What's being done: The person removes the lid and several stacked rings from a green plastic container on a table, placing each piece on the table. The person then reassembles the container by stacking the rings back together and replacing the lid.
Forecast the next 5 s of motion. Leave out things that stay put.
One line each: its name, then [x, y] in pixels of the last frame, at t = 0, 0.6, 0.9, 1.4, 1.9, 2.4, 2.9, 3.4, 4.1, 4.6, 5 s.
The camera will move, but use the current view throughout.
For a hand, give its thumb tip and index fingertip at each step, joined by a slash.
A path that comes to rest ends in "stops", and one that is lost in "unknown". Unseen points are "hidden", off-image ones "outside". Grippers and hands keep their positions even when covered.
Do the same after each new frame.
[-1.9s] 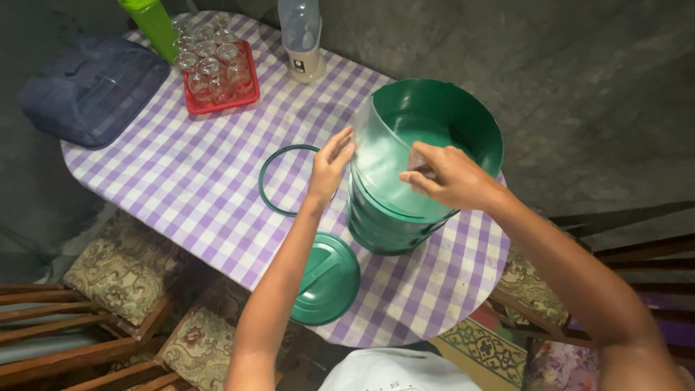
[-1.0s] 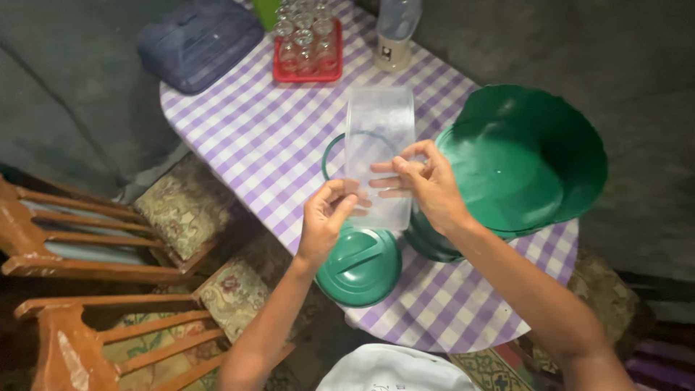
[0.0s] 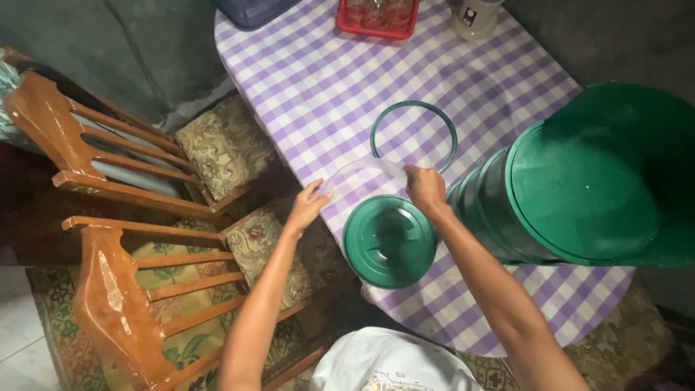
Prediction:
clear curved plastic panel: [361, 167] [365, 176] [369, 177] [379, 178] stops
green curved wall panel: [657, 141] [657, 141] [657, 141] [657, 141] [659, 143] [636, 124] [608, 113] [619, 120] [642, 117] [632, 122] [622, 118]
green tiered plastic container: [554, 201] [554, 201] [554, 201] [554, 201] [549, 207] [568, 207] [582, 205] [631, 212] outside outside outside
left hand: [329, 195]/[324, 180] [340, 202]/[338, 191] [340, 190]/[323, 175] [448, 149]/[440, 131] [518, 137]/[525, 120] [506, 163]/[501, 143] [520, 206]/[503, 179] [549, 200]/[537, 188] [567, 229]/[536, 169] [539, 228]/[528, 151] [544, 231]/[526, 149]
right hand: [410, 178]/[404, 170] [408, 175]/[403, 170] [405, 187]/[406, 162] [479, 246]/[488, 230] outside outside [679, 175]/outside [689, 215]/outside outside [532, 205]/[545, 206] [529, 206]/[534, 200]

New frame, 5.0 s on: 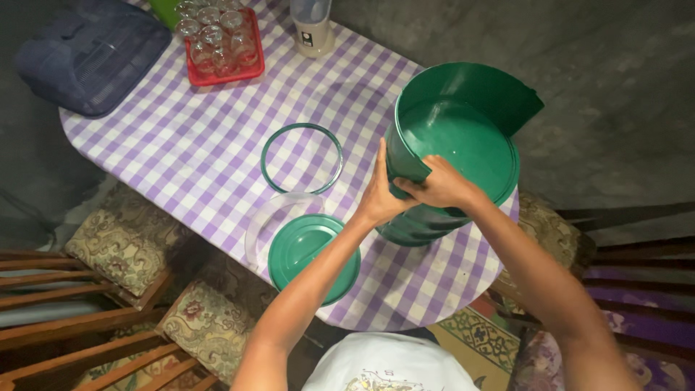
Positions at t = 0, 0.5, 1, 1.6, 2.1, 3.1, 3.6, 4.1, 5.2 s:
green curved wall panel: [443, 85] [437, 83] [441, 84] [440, 114] [454, 116] [449, 125] [448, 129] [447, 132] [442, 137]
left hand: [421, 200]/[378, 138] [424, 196]/[378, 135] [425, 199]/[379, 139] [439, 219]/[398, 150] [467, 221]/[420, 153] [465, 217]/[425, 150] [473, 221]/[421, 155] [473, 217]/[422, 155] [462, 204]/[424, 156]
right hand: [398, 185]/[401, 178] [400, 187]/[403, 179] [402, 182]/[408, 168] [464, 220]/[461, 199] [444, 184]/[461, 150] [459, 190]/[469, 166] [457, 194]/[467, 168] [457, 194]/[462, 166] [458, 188]/[472, 172]

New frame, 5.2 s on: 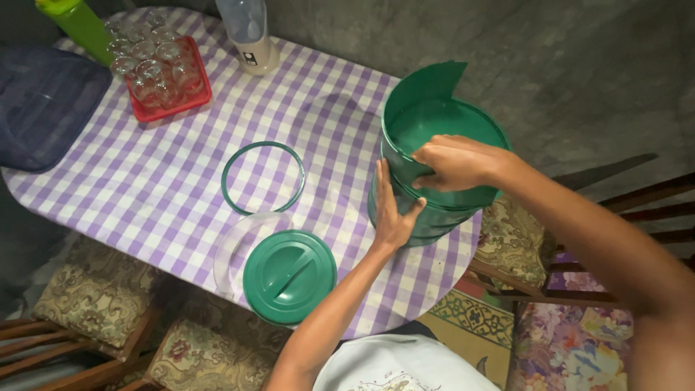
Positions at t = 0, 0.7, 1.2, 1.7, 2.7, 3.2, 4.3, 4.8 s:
green curved wall panel: [393, 143] [400, 147] [391, 160] [397, 179] [402, 179] [405, 180] [423, 183] [436, 177]
green tiered plastic container: [437, 176] [437, 176] [427, 167] [399, 162] stops
left hand: [427, 201]/[383, 161] [425, 205]/[380, 165] [419, 216]/[374, 179] [389, 202]/[335, 171] [393, 202]/[329, 142] [384, 192]/[335, 133] [389, 210]/[330, 169] [384, 197]/[351, 135]
right hand: [418, 188]/[428, 171] [392, 159]/[410, 127] [397, 163]/[384, 127] [428, 182]/[398, 169] [363, 176]/[372, 160] [364, 169]/[374, 155] [401, 190]/[381, 162] [372, 185]/[382, 157]

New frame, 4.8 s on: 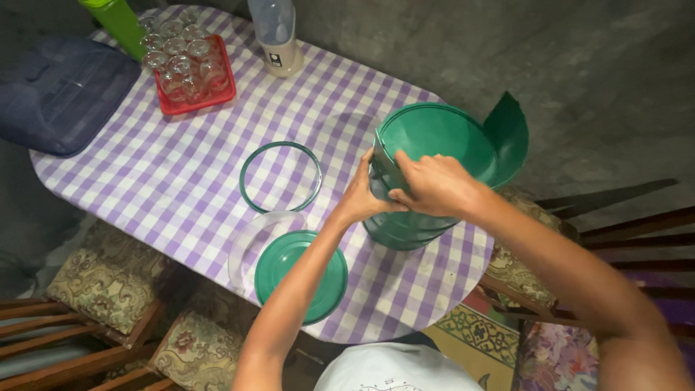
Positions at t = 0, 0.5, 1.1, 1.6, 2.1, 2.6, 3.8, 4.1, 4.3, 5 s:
green curved wall panel: [462, 192] [472, 191] [472, 185] [477, 181] [480, 176] [480, 172] [442, 122] [410, 151] [354, 178] [230, 242]
left hand: [405, 209]/[375, 145] [408, 211]/[377, 143] [412, 210]/[386, 151] [414, 212]/[384, 152] [416, 211]/[384, 151] [415, 211]/[384, 151] [395, 197]/[376, 145] [402, 210]/[409, 195] [337, 218]/[347, 193] [225, 233]/[244, 217]
right hand: [395, 196]/[407, 169] [388, 179]/[394, 159] [382, 181]/[384, 159] [386, 182]/[383, 159] [389, 185]/[383, 163] [393, 182]/[387, 161] [436, 101]/[459, 66] [405, 110]/[413, 77] [407, 106]/[412, 100] [306, 205]/[291, 195]

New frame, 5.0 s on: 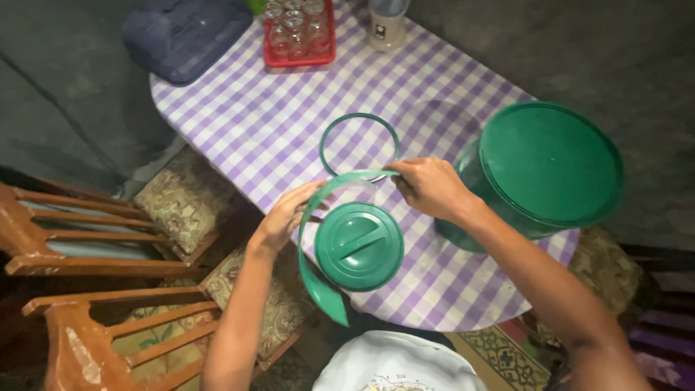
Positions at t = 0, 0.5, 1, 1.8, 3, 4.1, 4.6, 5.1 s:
green curved wall panel: [315, 198] [301, 145] [262, 131] [286, 123] [300, 150] stops
thin green ring: [359, 148] [359, 148] [351, 142] [406, 139] stops
green tiered plastic container: [527, 179] [527, 179] [527, 179] [527, 179] [527, 179] [527, 179] [527, 179] [503, 179]
left hand: [312, 189]/[328, 179] [282, 202]/[272, 188] [234, 187]/[244, 193] [257, 165]/[258, 169] [277, 192]/[271, 187] [405, 158]/[408, 141] [463, 158]/[466, 150] [465, 184]/[455, 192]
right hand: [396, 180]/[384, 168] [370, 154]/[369, 149] [374, 174]/[363, 156] [395, 168]/[396, 165] [355, 158]/[345, 144] [472, 174]/[490, 151] [496, 207]/[496, 187] [520, 228]/[510, 210]

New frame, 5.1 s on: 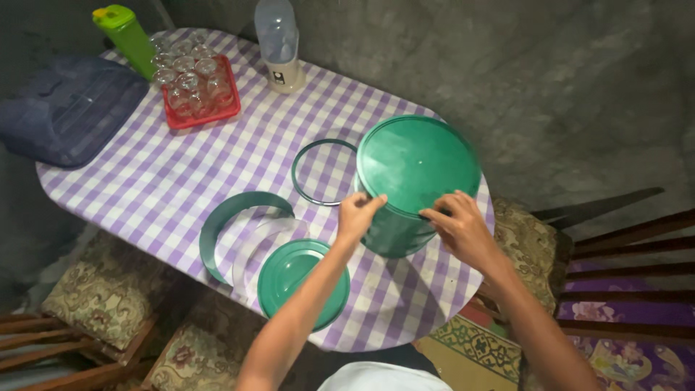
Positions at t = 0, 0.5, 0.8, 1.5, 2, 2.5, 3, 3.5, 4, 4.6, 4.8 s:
green tiered plastic container: [413, 185] [409, 186] [409, 189] [422, 183] [428, 180] stops
left hand: [385, 196]/[379, 205] [395, 227]/[384, 234] [350, 163]/[342, 149] [407, 220]/[376, 197] [373, 210]/[365, 195] [391, 224]/[389, 212] [384, 198]/[390, 192] stops
right hand: [437, 225]/[423, 212] [487, 193]/[478, 176] [466, 186]/[476, 173] [470, 138]/[466, 126] [429, 153]/[435, 141] [392, 208]/[396, 192] [394, 206]/[397, 194] [397, 209]/[398, 198] [392, 213]/[390, 191] stops

